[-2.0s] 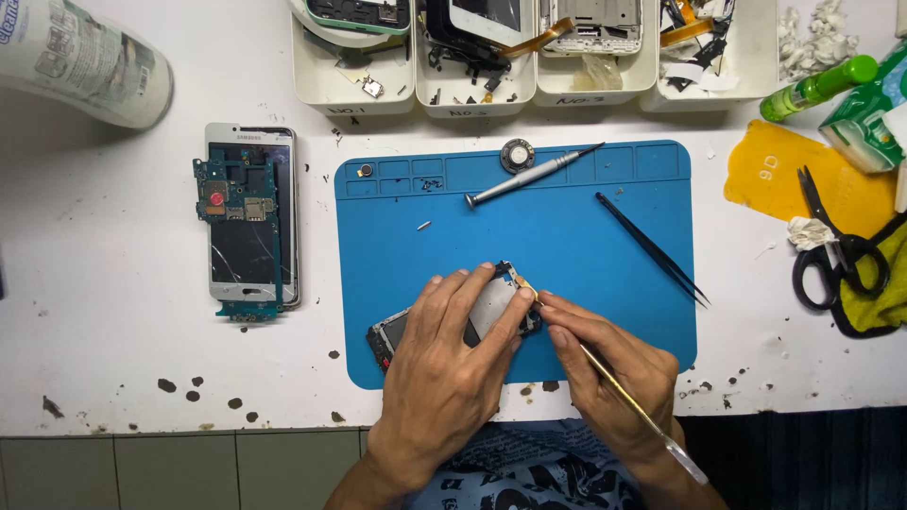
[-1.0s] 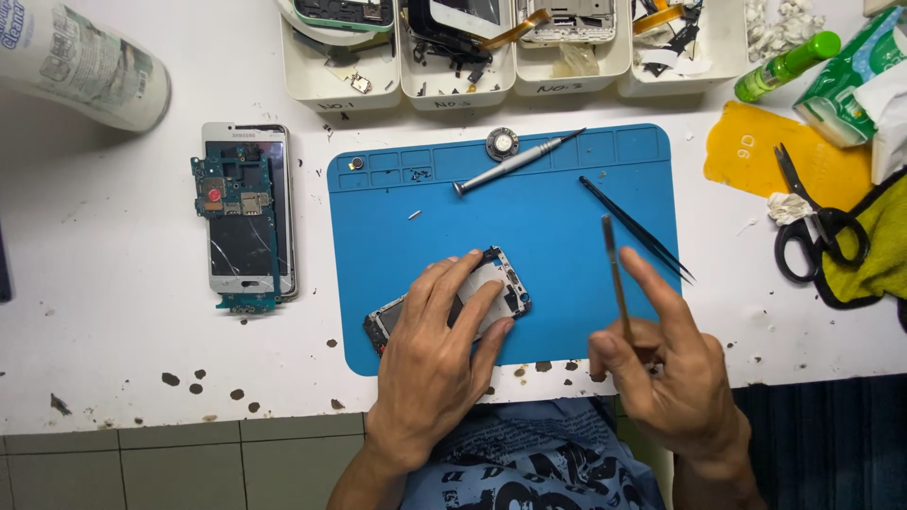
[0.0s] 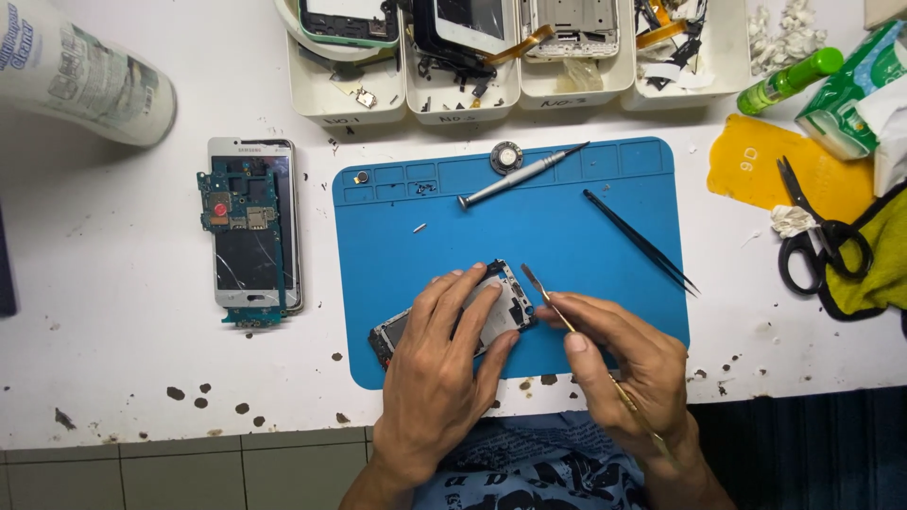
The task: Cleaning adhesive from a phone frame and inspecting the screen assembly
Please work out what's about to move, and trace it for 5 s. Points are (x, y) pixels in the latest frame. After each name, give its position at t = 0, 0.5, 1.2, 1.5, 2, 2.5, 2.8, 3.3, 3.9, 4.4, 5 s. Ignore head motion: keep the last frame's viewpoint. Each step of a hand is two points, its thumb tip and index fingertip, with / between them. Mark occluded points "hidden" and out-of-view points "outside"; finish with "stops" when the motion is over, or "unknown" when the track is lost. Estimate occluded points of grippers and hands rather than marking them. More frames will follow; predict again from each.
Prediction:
double-ended metal spudger: (601, 368) (602, 383) (592, 378) (587, 379) (583, 378) (593, 380) stops
left hand: (514, 330)/(494, 285) (517, 333)/(507, 280) (514, 329)/(531, 285) stops
right hand: (572, 336)/(553, 296) (550, 331)/(551, 316) (542, 325)/(542, 313) (540, 326)/(542, 318) (535, 319)/(538, 313) (547, 325)/(547, 318) (545, 321)/(547, 314) (542, 316)/(543, 312) (545, 324)/(546, 309) stops

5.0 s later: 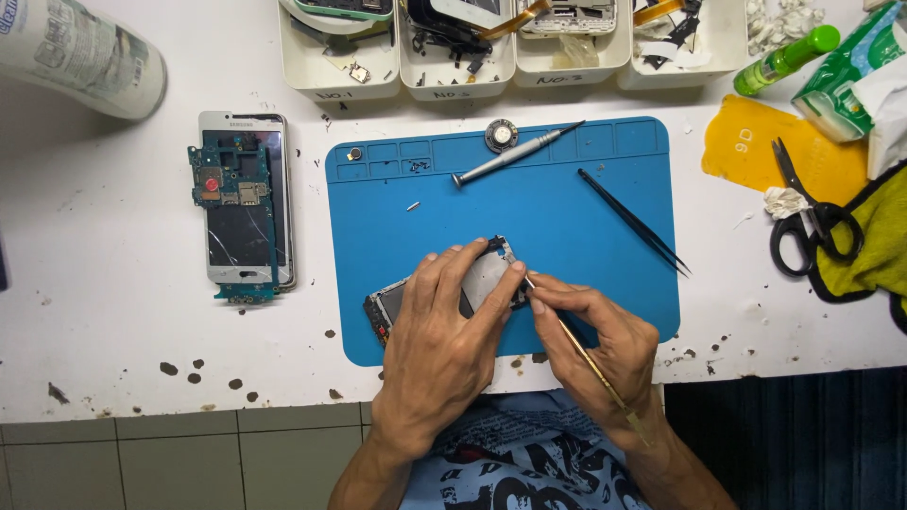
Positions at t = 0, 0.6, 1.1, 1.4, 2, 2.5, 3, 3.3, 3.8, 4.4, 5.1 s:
double-ended metal spudger: (581, 353) (590, 354) (582, 348) (581, 345) (576, 347) (591, 352) (650, 397) (695, 420) (711, 399) (724, 427) (713, 381)
left hand: (504, 303)/(519, 261) (508, 303)/(523, 261) (504, 302)/(519, 256) (503, 300)/(519, 254) (505, 301)/(515, 252) (505, 303)/(525, 259) (518, 368)/(519, 360) (493, 403)/(484, 400) (585, 335)/(584, 324) (565, 345)/(571, 339) (666, 167)/(604, 179)
right hand: (535, 302)/(536, 293) (541, 307)/(544, 292) (531, 294)/(534, 285) (531, 294)/(532, 281) (529, 292)/(530, 285) (544, 304)/(549, 292) (578, 382)/(573, 372) (636, 421)/(638, 409) (635, 375)/(652, 355) (635, 397)/(638, 389) (648, 342)/(658, 329)

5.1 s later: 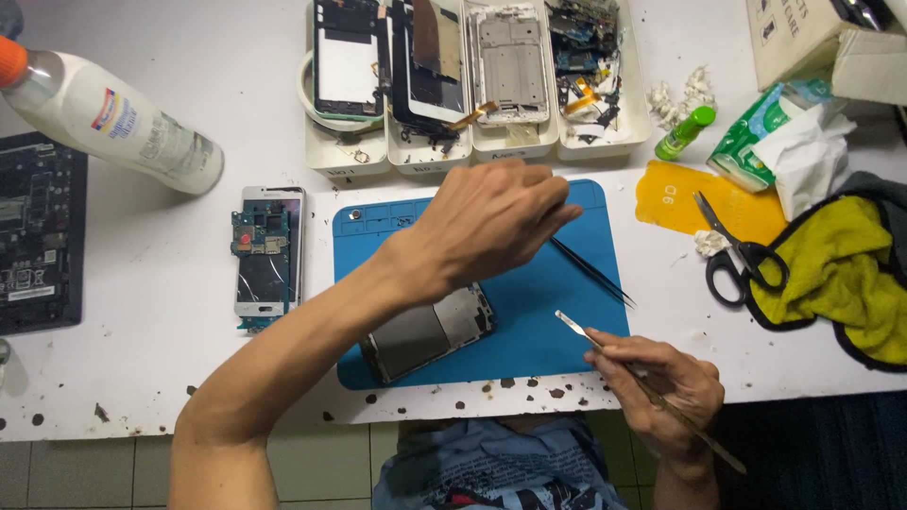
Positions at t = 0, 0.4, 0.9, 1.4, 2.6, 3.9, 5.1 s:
grey phone frame: (427, 331) (427, 331) (427, 331) (441, 329) (471, 327) (488, 321) (500, 315)
double-ended metal spudger: (649, 391) (655, 390) (666, 386) (618, 293) (521, 289) stops
left hand: (574, 209)/(532, 220) (566, 202)/(569, 192) (473, 254)/(450, 239) (455, 309)/(453, 294) (425, 264)/(438, 277) (412, 254)/(424, 244) (432, 291)/(431, 281)
right hand: (593, 359)/(599, 347) (599, 357)/(604, 347) (609, 368)/(621, 353) (587, 344)/(573, 295) (483, 305)/(465, 296) (496, 300)/(484, 300) (516, 295)/(542, 312)

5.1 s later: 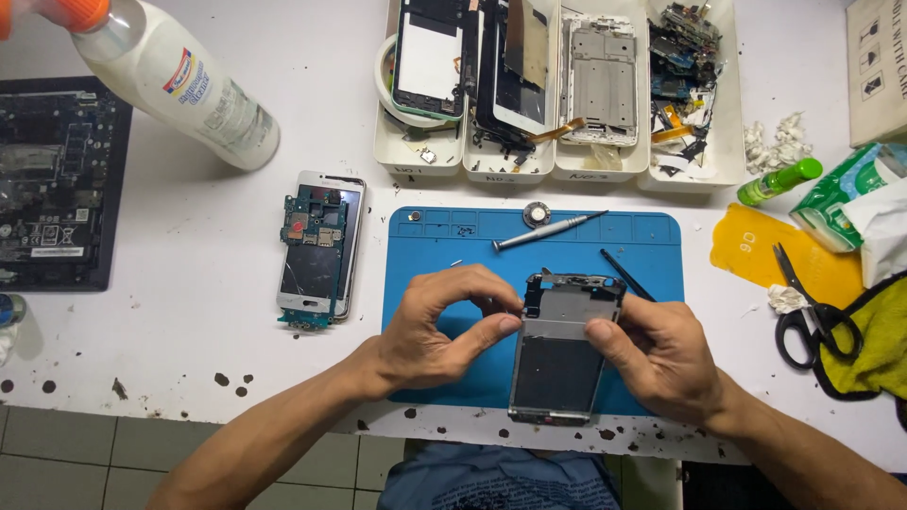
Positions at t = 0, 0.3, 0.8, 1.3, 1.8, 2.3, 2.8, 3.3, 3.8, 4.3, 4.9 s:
grey phone frame: (564, 347) (560, 363) (538, 377) (527, 368) (498, 346) (500, 345) (500, 345) (500, 345) (500, 345) (510, 349) (511, 353)
double-ended metal spudger: (597, 324) (597, 324) (597, 324) (597, 324) (597, 324) (610, 333) (708, 390) (711, 407) (725, 417) (724, 433) (616, 420)
left hand: (518, 322)/(521, 311) (515, 309)/(514, 301) (515, 295)/(517, 291) (506, 283)/(514, 285) (482, 274)/(479, 271) (440, 352)/(433, 324) (521, 400)/(497, 353) (497, 388)/(490, 353) (527, 421)/(516, 337) (533, 393)/(505, 332) (531, 373)/(536, 326)
right hand: (592, 332)/(614, 352) (585, 327)/(554, 313) (558, 343)/(532, 331) (548, 339)/(558, 364) (593, 320)/(606, 306) (605, 332)/(622, 351) (643, 375)/(637, 355) (671, 379)/(670, 359) (656, 388)/(653, 375) (651, 391)/(643, 377) (572, 379)/(570, 360)

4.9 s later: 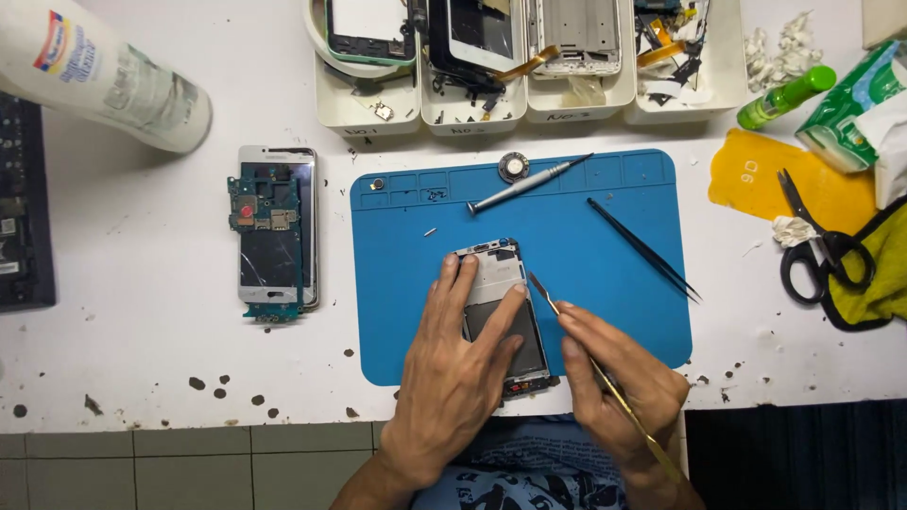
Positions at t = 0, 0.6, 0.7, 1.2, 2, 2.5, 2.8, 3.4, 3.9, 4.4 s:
double-ended metal spudger: (609, 385) (583, 387) (584, 387) (580, 387) (583, 388) (587, 385) (584, 386) (648, 445) (652, 401) (606, 394)
left hand: (519, 338)/(520, 288) (515, 338)/(532, 296) (515, 337)/(533, 298) (519, 338)/(531, 294) (519, 336)/(532, 294) (518, 335)/(535, 294) (517, 337)/(532, 293) (509, 419)/(529, 413) (451, 354)/(443, 346) (518, 334)/(528, 298)
right hand: (562, 341)/(559, 321) (550, 351)/(549, 332) (553, 353)/(549, 334) (551, 345)/(549, 333) (551, 349)/(553, 336) (559, 353)/(560, 339) (553, 350)/(553, 334) (600, 438)/(584, 430) (598, 373)/(597, 361) (564, 354)/(562, 337)

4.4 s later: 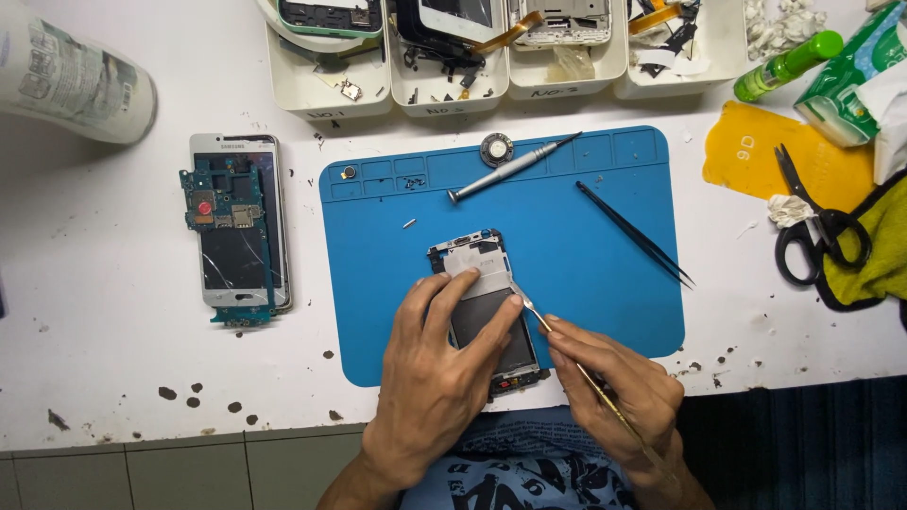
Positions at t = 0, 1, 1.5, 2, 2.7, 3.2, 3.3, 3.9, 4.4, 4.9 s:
double-ended metal spudger: (598, 392) (588, 381) (579, 374) (587, 368) (641, 295) (582, 291) stops
left hand: (506, 331)/(516, 296) (501, 327)/(515, 293) (503, 329)/(512, 291) (504, 334)/(502, 293) (465, 310)/(436, 254) (417, 266)/(414, 249) (424, 250)/(382, 279) (467, 303)/(461, 226) (466, 295)/(472, 253) (473, 289)/(466, 257)
right hand: (553, 350)/(552, 333) (553, 350)/(552, 337) (549, 344)/(548, 332) (551, 350)/(551, 325) (603, 331)/(628, 333) (578, 306)/(578, 258) (558, 293)/(554, 247) (494, 247)/(499, 242) (492, 215)/(498, 235) (502, 233)/(496, 216)

